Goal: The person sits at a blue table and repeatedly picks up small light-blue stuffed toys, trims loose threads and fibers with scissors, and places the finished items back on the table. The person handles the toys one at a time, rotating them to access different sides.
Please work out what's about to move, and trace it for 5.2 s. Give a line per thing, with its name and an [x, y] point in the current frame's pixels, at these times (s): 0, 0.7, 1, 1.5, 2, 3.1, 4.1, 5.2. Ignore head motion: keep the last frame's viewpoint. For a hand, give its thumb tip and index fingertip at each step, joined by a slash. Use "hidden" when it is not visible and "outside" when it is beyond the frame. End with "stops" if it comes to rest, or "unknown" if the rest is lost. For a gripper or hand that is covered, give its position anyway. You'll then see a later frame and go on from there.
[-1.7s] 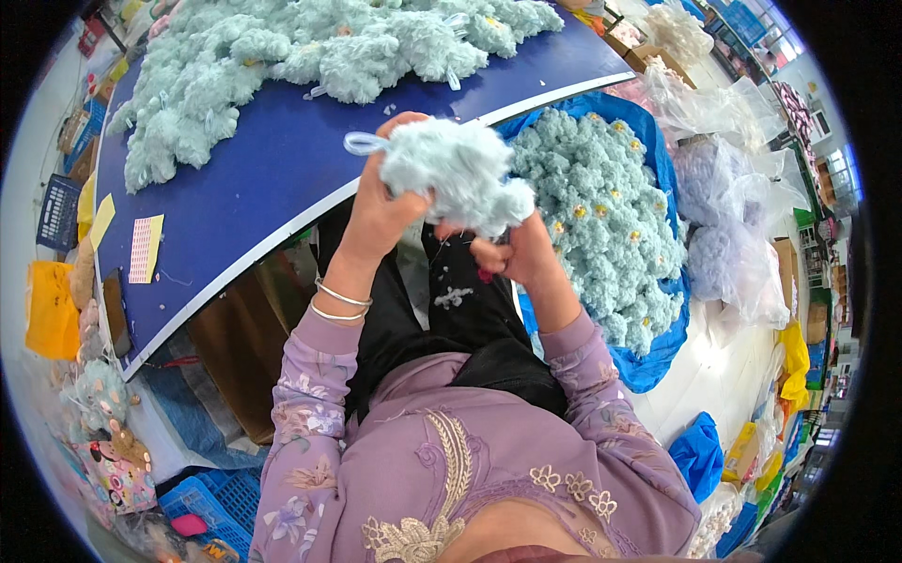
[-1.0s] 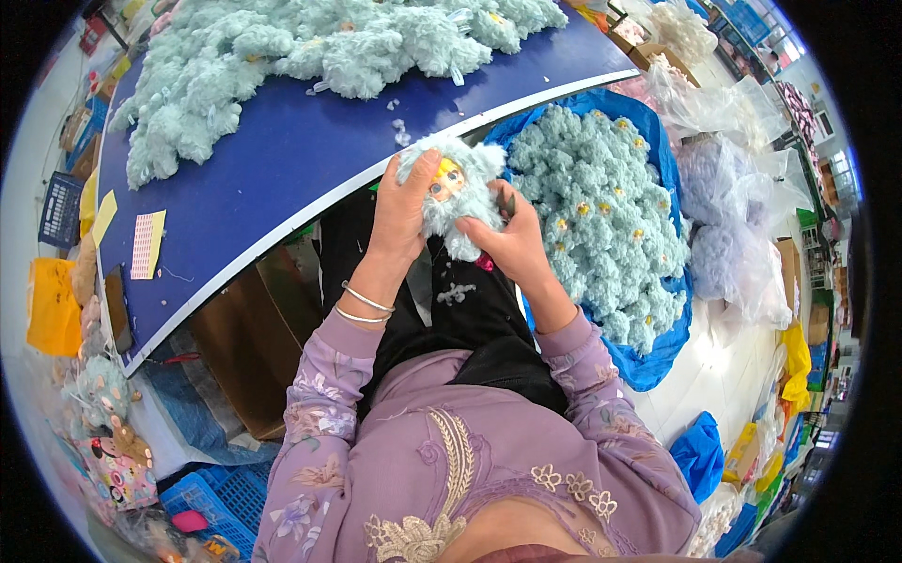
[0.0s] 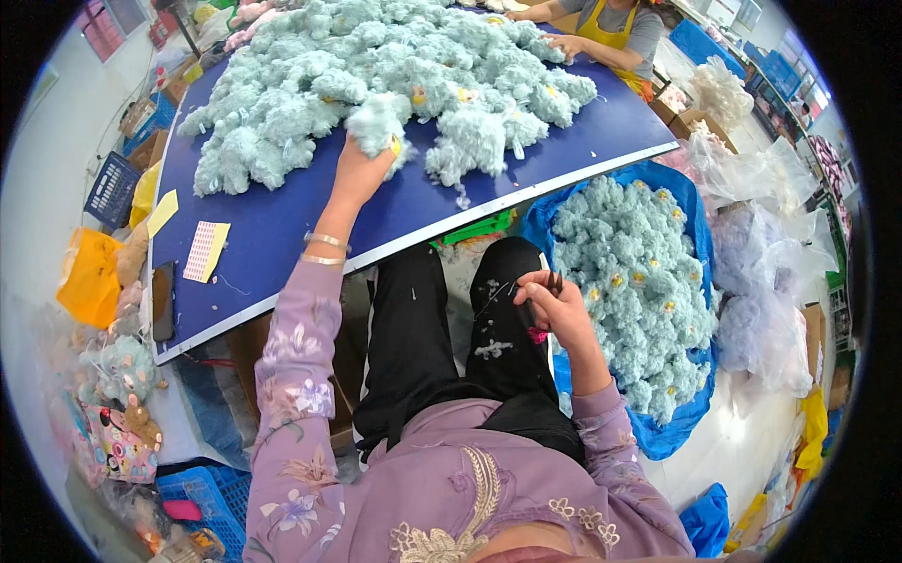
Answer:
small dark thread snips with pink cord: [552, 287] [524, 295] [543, 298] [603, 293] [583, 259] [544, 296] [543, 303] hidden
light-blue plush doll: [379, 127] [504, 227] [524, 244] [630, 241] hidden hidden hidden hidden
light-blue plush doll: [467, 144] [467, 144] [467, 144] [467, 144] [479, 172] [537, 247] [551, 252] [541, 259]
left hand: [395, 152]/[389, 129] [499, 252]/[503, 226] [496, 221]/[494, 220] [489, 195]/[477, 191] [454, 198]/[467, 198] [510, 267]/[501, 255] [516, 286]/[511, 271] [514, 285]/[505, 274]
right hand: [530, 284]/[522, 283] [517, 250]/[519, 227] [534, 258]/[530, 244] [617, 264]/[598, 251] [562, 251]/[550, 251] [537, 239]/[529, 231] [552, 249]/[537, 241] [543, 256]/[523, 247]

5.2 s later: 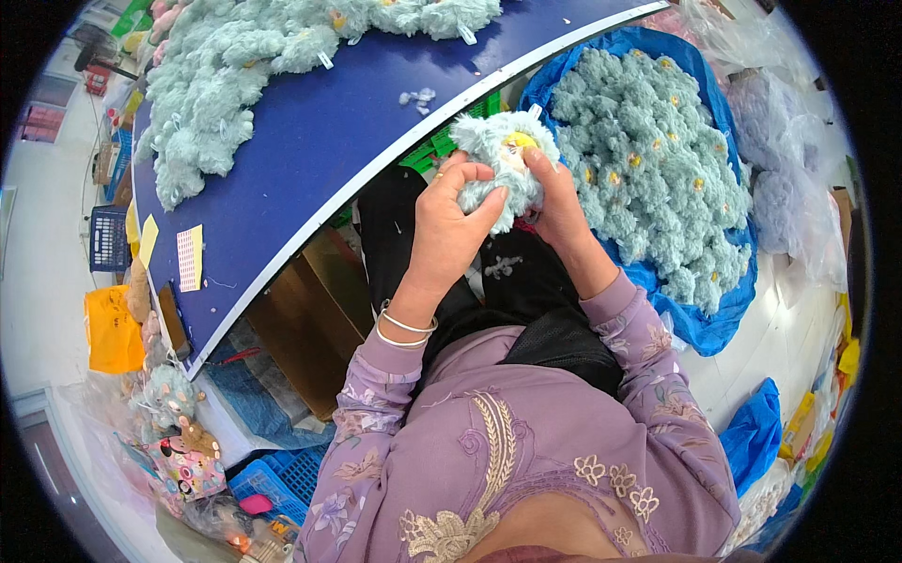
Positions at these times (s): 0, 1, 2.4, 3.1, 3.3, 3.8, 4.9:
small dark thread snips with pink cord: hidden hidden [491, 203] [489, 253] [482, 243] [481, 243] [549, 179]
light-blue plush doll: [507, 160] [444, 193] [451, 204] [454, 205] [453, 203] [453, 203] [461, 214]
left hand: [501, 193]/[488, 181] [438, 215]/[432, 210] [450, 228]/[444, 222] [451, 229]/[447, 221] [451, 228]/[446, 221] [450, 229]/[444, 223] [473, 239]/[470, 207]
right hand: [531, 149]/[507, 144] [471, 196]/[471, 215] [478, 175]/[481, 210] [475, 233]/[479, 261] [470, 226]/[478, 253] [469, 228]/[481, 255] [521, 186]/[521, 190]

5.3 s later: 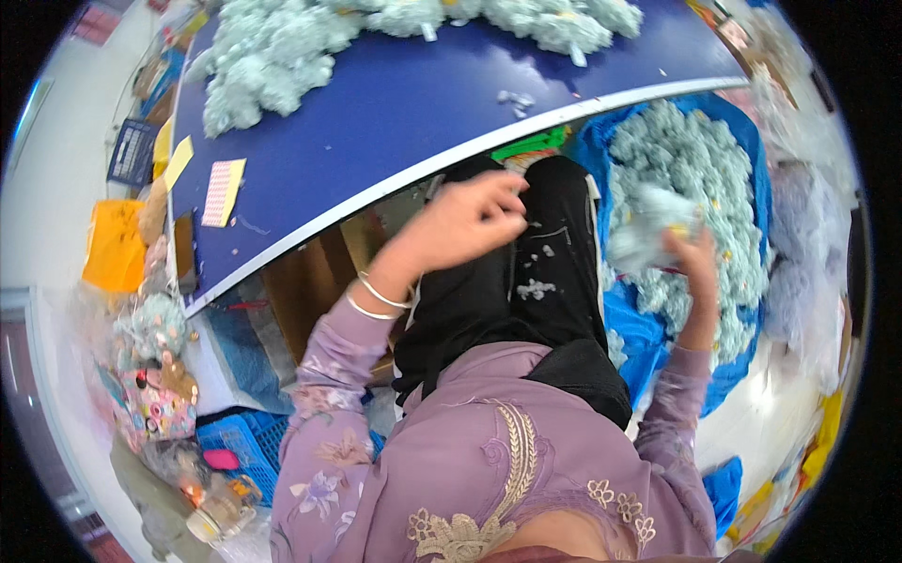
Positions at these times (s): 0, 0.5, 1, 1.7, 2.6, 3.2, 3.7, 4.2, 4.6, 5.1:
small dark thread snips with pink cord: [676, 234] [725, 250] [590, 164] hidden [604, 210] [605, 235] [575, 230] [629, 179] [626, 184] [645, 200]
light-blue plush doll: hidden hidden [448, 91] [499, 133] [546, 199] hidden hidden hidden hidden hidden
light-blue plush doll: hidden hidden [408, 32] [445, 42] [445, 42] [457, 34] [494, 36] [537, 160] [560, 193] [604, 248]
left hand: [511, 220]/[514, 189] [220, 71]/[208, 81] [394, 56]/[351, 49] [490, 136]/[484, 97] [531, 154]/[544, 149] [430, 62]/[425, 42] [503, 58]/[482, 13] [513, 175]/[545, 153] [568, 230]/[574, 198] [561, 258]/[570, 239]
right hand: [663, 238]/[678, 220] [712, 238]/[710, 237] [564, 163]/[566, 156] [596, 181]/[570, 189] [585, 212]/[577, 207] [585, 237]/[574, 236] [552, 234]/[545, 237] [613, 177]/[596, 165] [590, 189]/[592, 166] [624, 231]/[616, 201]

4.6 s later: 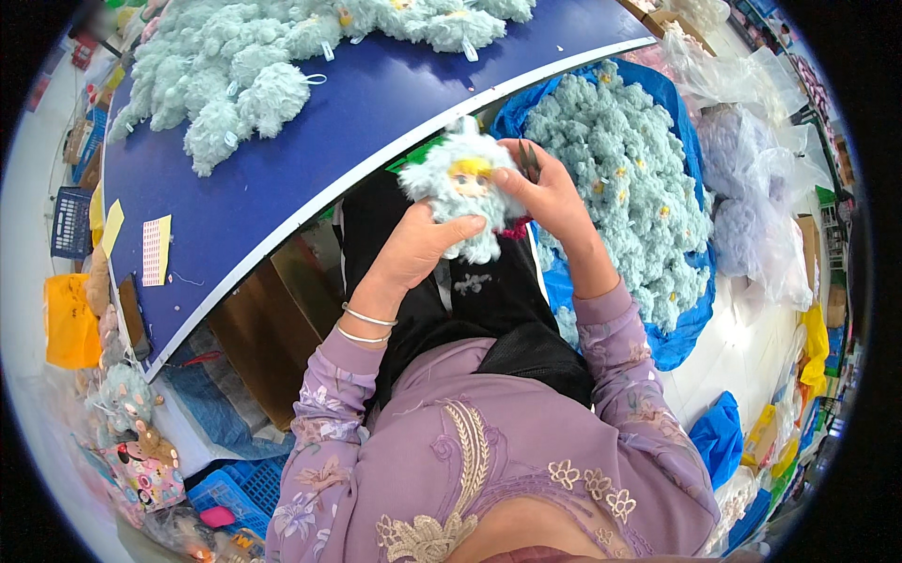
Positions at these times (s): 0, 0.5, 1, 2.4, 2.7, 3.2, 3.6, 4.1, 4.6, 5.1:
small dark thread snips with pink cord: [528, 163] [553, 174] [573, 183] [524, 194] [523, 203] [540, 210] [532, 206] [535, 193] [544, 218] [536, 217]
light-blue plush doll: [462, 189] [517, 231] hidden hidden hidden hidden hidden hidden hidden hidden
light-blue plush doll: [273, 97] [273, 97] [275, 79] [474, 188] [468, 195] [473, 197] [476, 196] [482, 200] [488, 205] [492, 207]
left hand: [478, 222]/[480, 189] [478, 250]/[483, 230] [290, 102]/[264, 69] [415, 161]/[408, 127] [462, 179]/[450, 152] [461, 179]/[449, 153] [467, 180]/[454, 156] [472, 183]/[458, 157] [475, 183]/[468, 160] [478, 183]/[473, 162]
right hand: [491, 177]/[492, 154] [535, 210]/[524, 182] [546, 185]/[549, 182] [492, 224]/[487, 205] [496, 219]/[493, 204] [518, 220]/[523, 212] [506, 214]/[508, 207] [512, 203]/[504, 213] [530, 231]/[537, 229] [520, 228]/[537, 225]

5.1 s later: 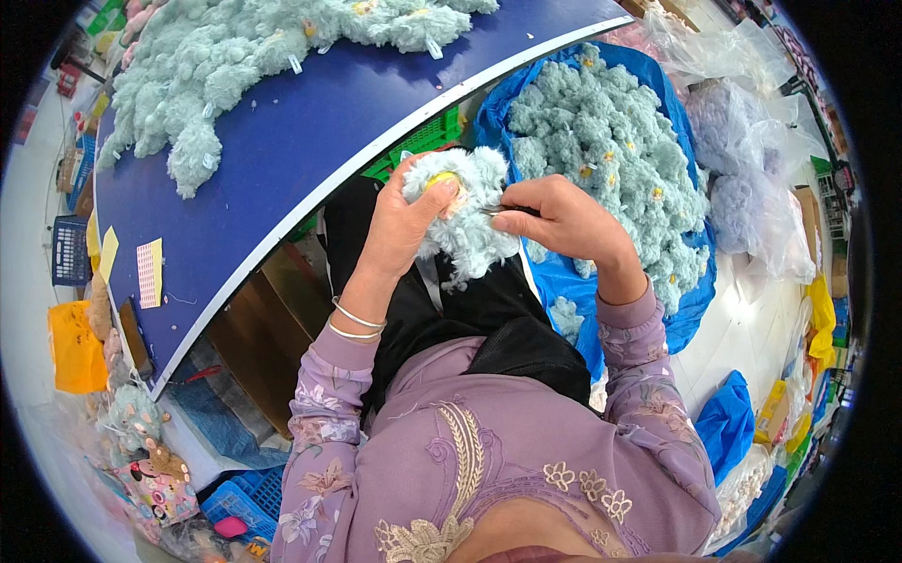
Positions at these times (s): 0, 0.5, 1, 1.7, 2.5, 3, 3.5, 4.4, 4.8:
small dark thread snips with pink cord: [513, 211] [512, 210] [525, 217] [529, 192] [494, 180] [533, 176] [519, 172] [492, 166] [500, 170]
light-blue plush doll: [193, 156] [193, 156] [193, 156] [234, 150] [401, 176] [447, 168] hidden hidden hidden
light-blue plush doll: hidden hidden [423, 26] [423, 26] [423, 26] [423, 26] [432, 22] [433, 196] [449, 190]
left hand: [450, 182]/[446, 160] [455, 183]/[450, 162] [446, 183]/[426, 142] [232, 171]/[215, 131] [374, 185]/[389, 142] [406, 155]/[412, 128] [442, 55]/[442, 9] [405, 183]/[403, 153] [406, 151]/[434, 144]
right hand: [497, 224]/[516, 219] [498, 218]/[514, 222] [500, 223]/[496, 211] [513, 195]/[494, 208] [466, 185]/[457, 179] [508, 178]/[507, 168] [470, 210]/[471, 199] [454, 193]/[459, 171] [479, 188]/[471, 179]

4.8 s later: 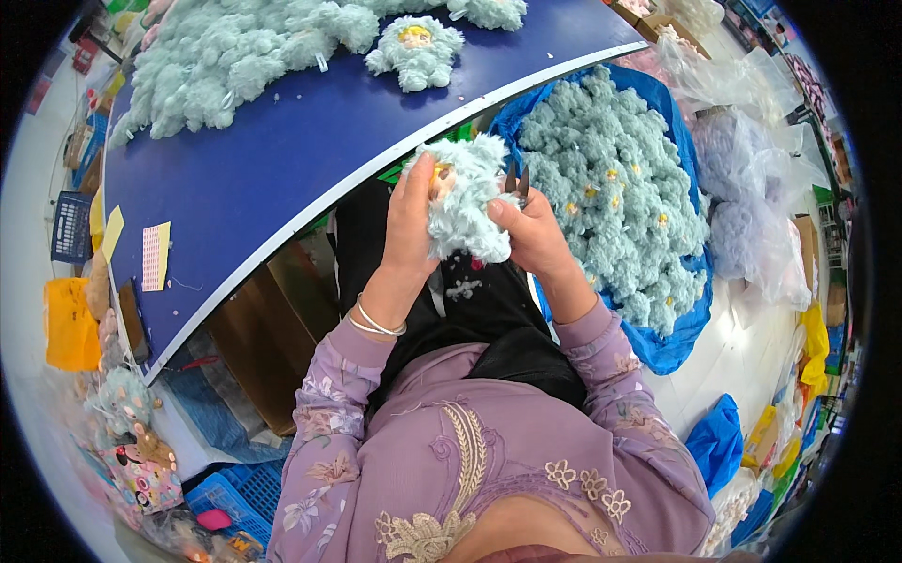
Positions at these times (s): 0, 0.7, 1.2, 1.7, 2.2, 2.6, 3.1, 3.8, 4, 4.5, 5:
small dark thread snips with pink cord: [516, 183] [564, 174] [538, 164] [551, 195] [585, 186] [560, 200] [556, 178] [516, 203] [511, 213] [585, 229] [537, 184]
light-blue plush doll: [414, 52] [434, 56] [482, 142] [497, 172] hidden hidden hidden hidden hidden hidden hidden
light-blue plush doll: hidden hidden [349, 25] [349, 25] [349, 29] [368, 42] [417, 79] [472, 187] [475, 197] [634, 167] hidden
light-blue plush doll: hidden hidden hidden hidden hidden [300, 68] [293, 81] [293, 81] [293, 81] [300, 75] [477, 190]
left hand: [428, 157]/[454, 153] [426, 79]/[398, 60] [461, 183]/[439, 178] [483, 133]/[487, 142] [335, 53]/[329, 16] [342, 70]/[345, 23] [419, 81]/[421, 70] [460, 152]/[458, 143] [458, 144]/[472, 154] [338, 82]/[315, 56] [430, 210]/[457, 181]
right hand: [494, 198]/[486, 190] [532, 174]/[528, 171] [505, 166]/[506, 170] [511, 202]/[513, 169] [560, 191]/[562, 178] [535, 205]/[537, 201] [524, 184]/[512, 185] [472, 231]/[474, 207] [472, 242]/[471, 218] [592, 189]/[575, 189] [531, 161]/[497, 171]

